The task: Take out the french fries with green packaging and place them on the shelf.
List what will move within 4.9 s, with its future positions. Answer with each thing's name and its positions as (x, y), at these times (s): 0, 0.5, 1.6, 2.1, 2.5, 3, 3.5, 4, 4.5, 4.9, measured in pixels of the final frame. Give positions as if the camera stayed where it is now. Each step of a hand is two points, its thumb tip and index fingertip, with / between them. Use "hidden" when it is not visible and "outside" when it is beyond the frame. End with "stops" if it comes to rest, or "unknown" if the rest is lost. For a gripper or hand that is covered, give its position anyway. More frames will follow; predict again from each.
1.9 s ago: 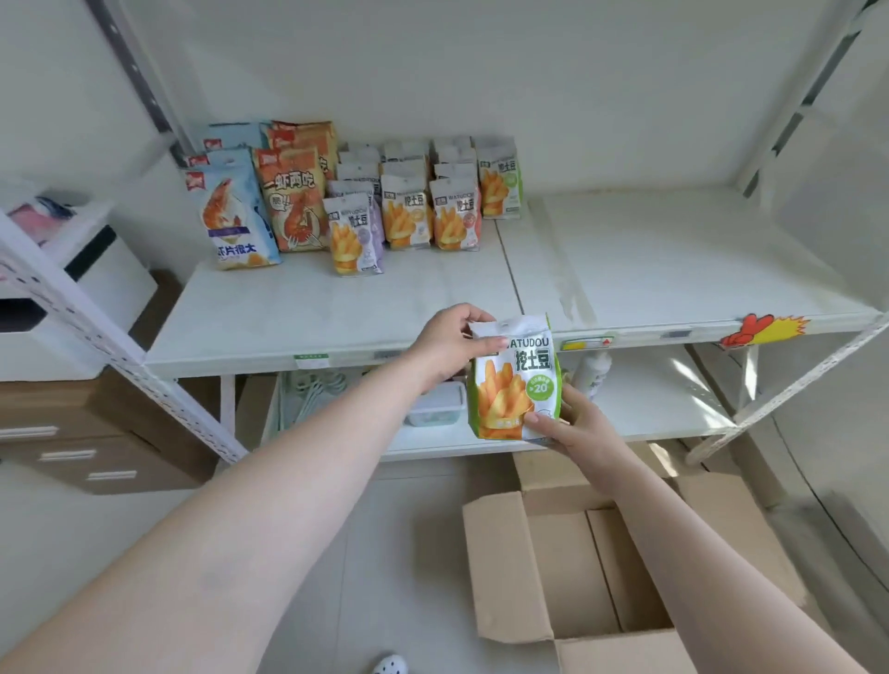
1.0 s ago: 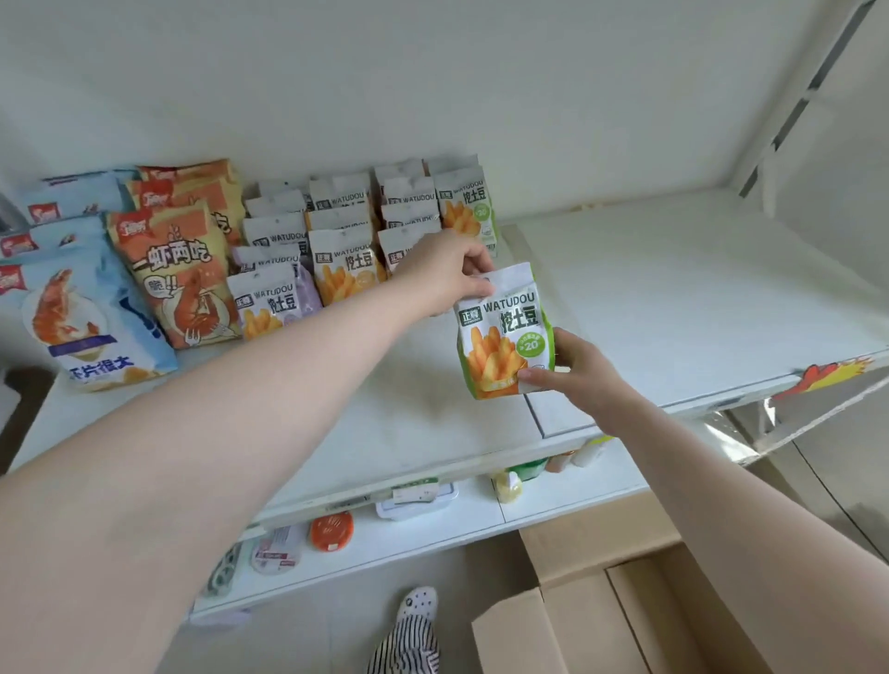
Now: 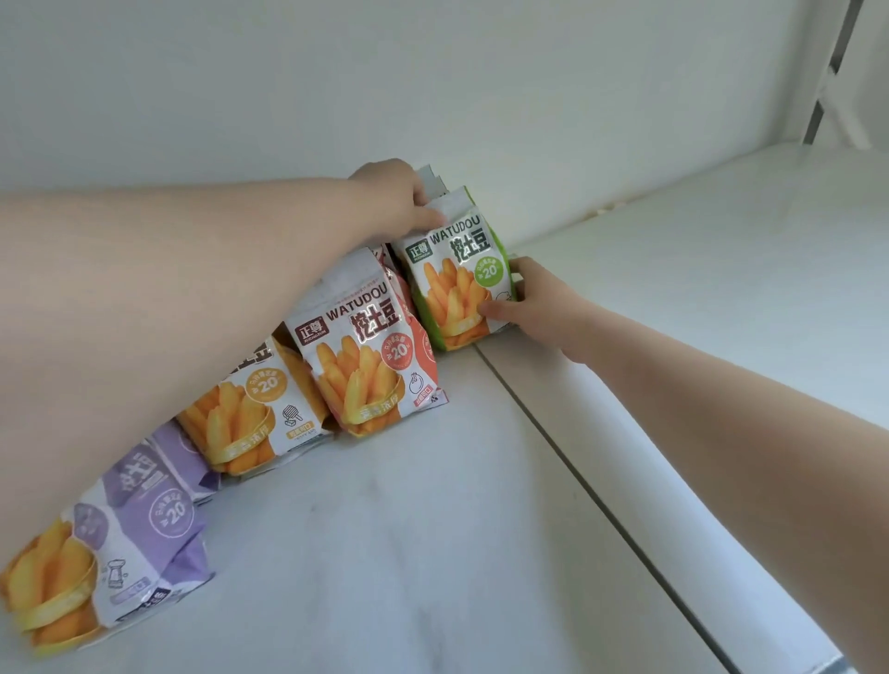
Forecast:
purple french fries bag: (104, 549) (104, 549) (104, 549) (104, 549) (104, 549) (104, 549) (69, 524) (95, 507) (91, 505) (91, 513)
left hand: (447, 221)/(421, 214) (448, 263)/(417, 232) (350, 290)/(318, 220) (363, 319)/(335, 240) (193, 278)/(166, 233) (207, 287)/(176, 222) (100, 585)/outside (118, 600)/outside (87, 577)/(28, 494) outside
right hand: (475, 308)/(486, 274) (458, 319)/(478, 282) (371, 386)/(429, 316) (352, 393)/(411, 309) (291, 280)/(297, 204) (293, 291)/(305, 227) (13, 450)/(36, 341) (44, 495)/(47, 369) outside/(56, 365) outside

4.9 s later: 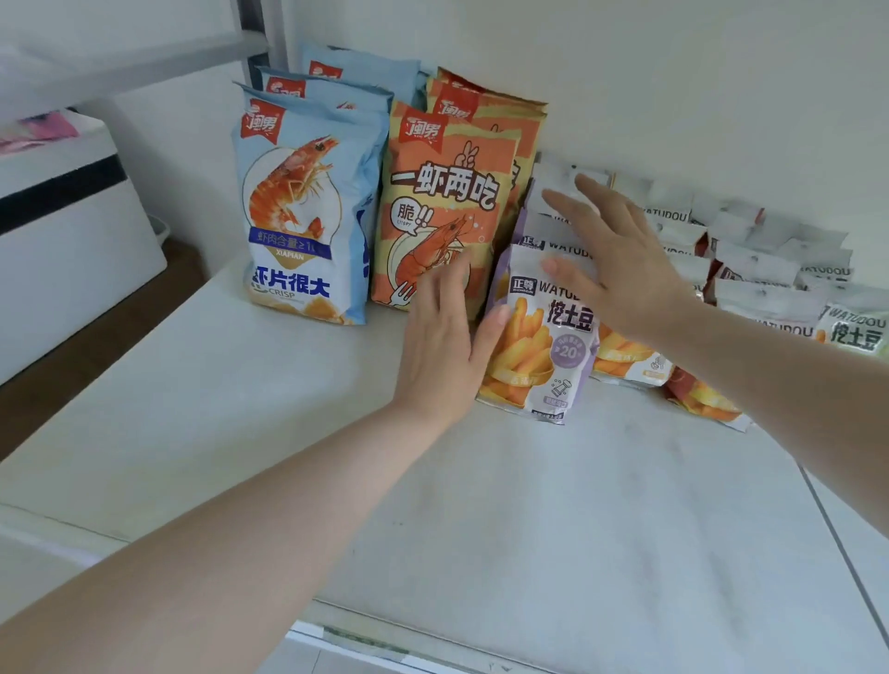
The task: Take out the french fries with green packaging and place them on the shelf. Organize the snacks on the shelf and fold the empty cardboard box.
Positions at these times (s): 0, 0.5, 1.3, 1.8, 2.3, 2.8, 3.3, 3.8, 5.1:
blue shrimp chips bag: (306, 208) (306, 208) (342, 210) (344, 208) (333, 233) (333, 233) (333, 233) hidden hidden
left hand: (504, 298)/(464, 249) (465, 267)/(423, 192) (324, 227)/(268, 184) (319, 238)/(240, 187) (386, 325)/(338, 224) outside unknown
right hand: (546, 256)/(551, 194) (456, 151)/(461, 100) (236, 115)/(258, 80) (247, 86)/(263, 47) (466, 189)/(483, 127) outside unknown

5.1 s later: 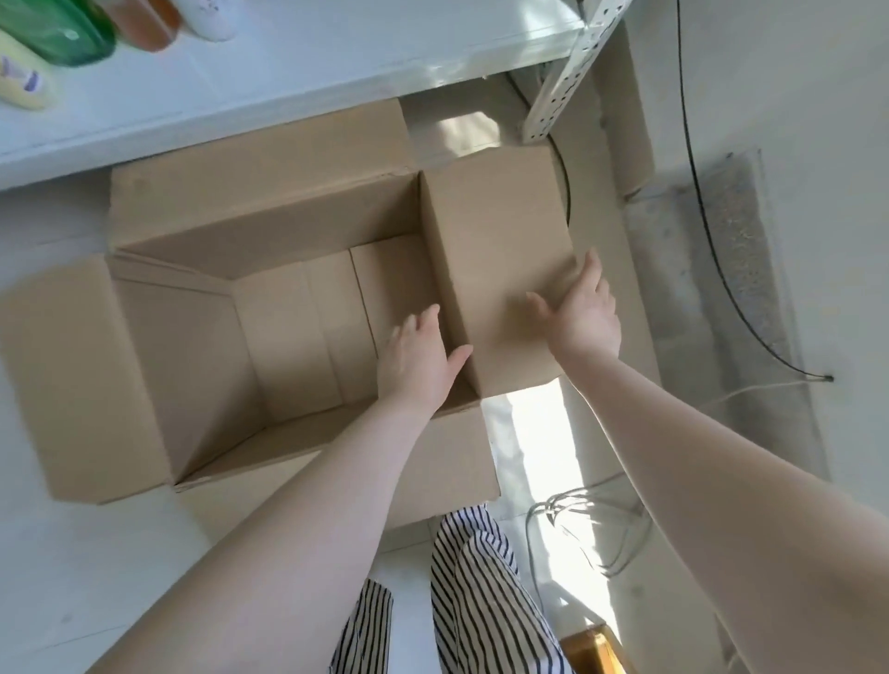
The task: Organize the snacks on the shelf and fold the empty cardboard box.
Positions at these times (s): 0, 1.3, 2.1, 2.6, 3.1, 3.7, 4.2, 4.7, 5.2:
brown cardboard box: (313, 333) (289, 338) (280, 339) (225, 358) (206, 364) (158, 386) (279, 350) (281, 347) (294, 344)
left hand: (464, 337)/(429, 297) (357, 286)/(322, 218) (259, 314)/(220, 262) (55, 426)/outside (49, 437)/(40, 448) outside/(37, 406) (224, 422)/(138, 391) (211, 436)/(139, 396) (236, 499)/(205, 505)
right hand: (531, 293)/(596, 250) (394, 357)/(448, 311) (352, 347)/(398, 291) (135, 374)/(167, 312) (51, 359)/(92, 292) (69, 303)/(135, 273) (206, 347)/(187, 279) (221, 356)/(215, 297) (378, 426)/(434, 367)

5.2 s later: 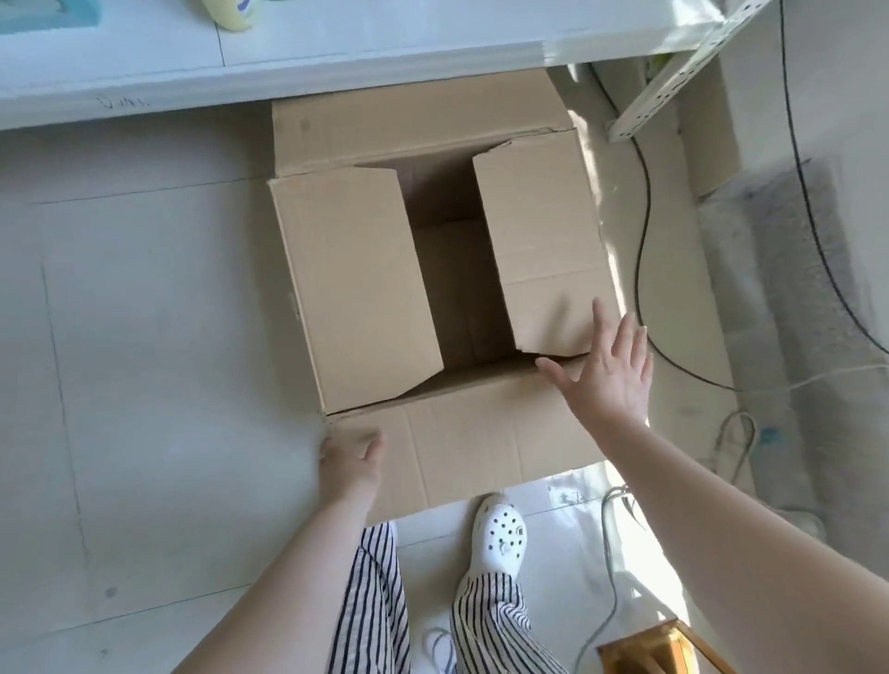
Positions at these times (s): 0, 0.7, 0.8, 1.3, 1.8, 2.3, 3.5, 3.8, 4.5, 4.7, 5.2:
brown cardboard box: (451, 278) (471, 307) (473, 311) (472, 277) (453, 255) (446, 252) (455, 268) (455, 284) (450, 283) (454, 305) (458, 313)
left hand: (379, 432)/(334, 443) (412, 473)/(331, 475) (405, 476)/(319, 471) (399, 380)/(281, 372) (400, 330)/(289, 279) (395, 310)/(298, 271) (348, 155)/(273, 173) (348, 187)/(265, 195) (304, 80)/(229, 113) (335, 197)/(217, 212) (355, 318)/(268, 324)
right hand: (541, 358)/(604, 301) (581, 428)/(658, 367) (595, 423)/(667, 366) (575, 327)/(612, 289) (490, 303)/(550, 238) (462, 296)/(518, 248) (481, 131)/(562, 102) (490, 155)/(582, 107) (491, 54)/(555, 128) (506, 156)/(581, 202) (522, 282)/(627, 269)

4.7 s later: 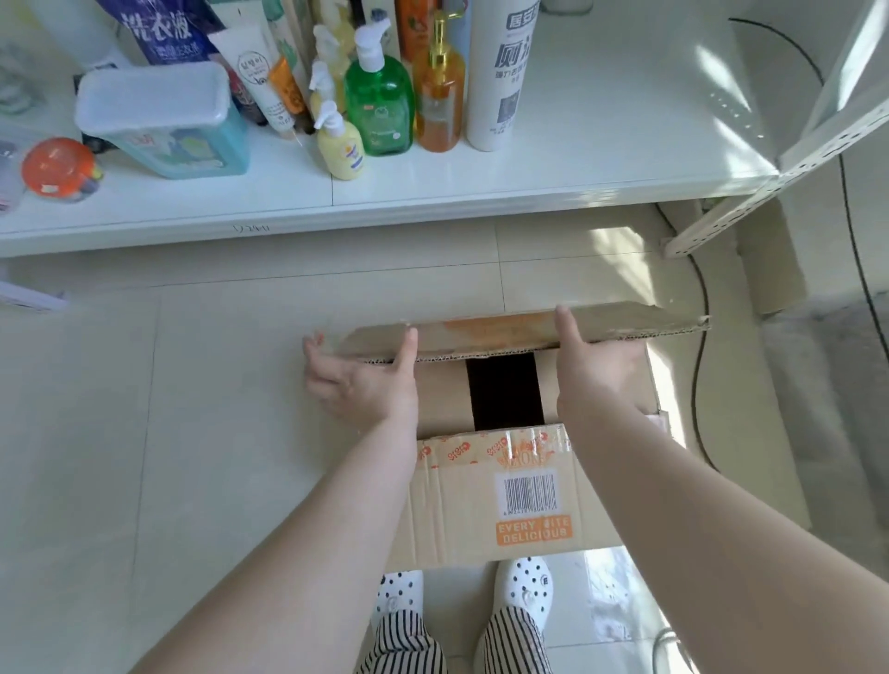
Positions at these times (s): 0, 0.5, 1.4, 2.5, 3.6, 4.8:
brown cardboard box: (507, 431) (509, 431) (334, 426) outside outside outside
left hand: (411, 331)/(313, 336) (413, 427)/(334, 423) (250, 488)/(220, 527) outside outside outside
right hand: (565, 305)/(636, 342) (574, 409)/(683, 406) (373, 374)/(438, 314) outside outside outside

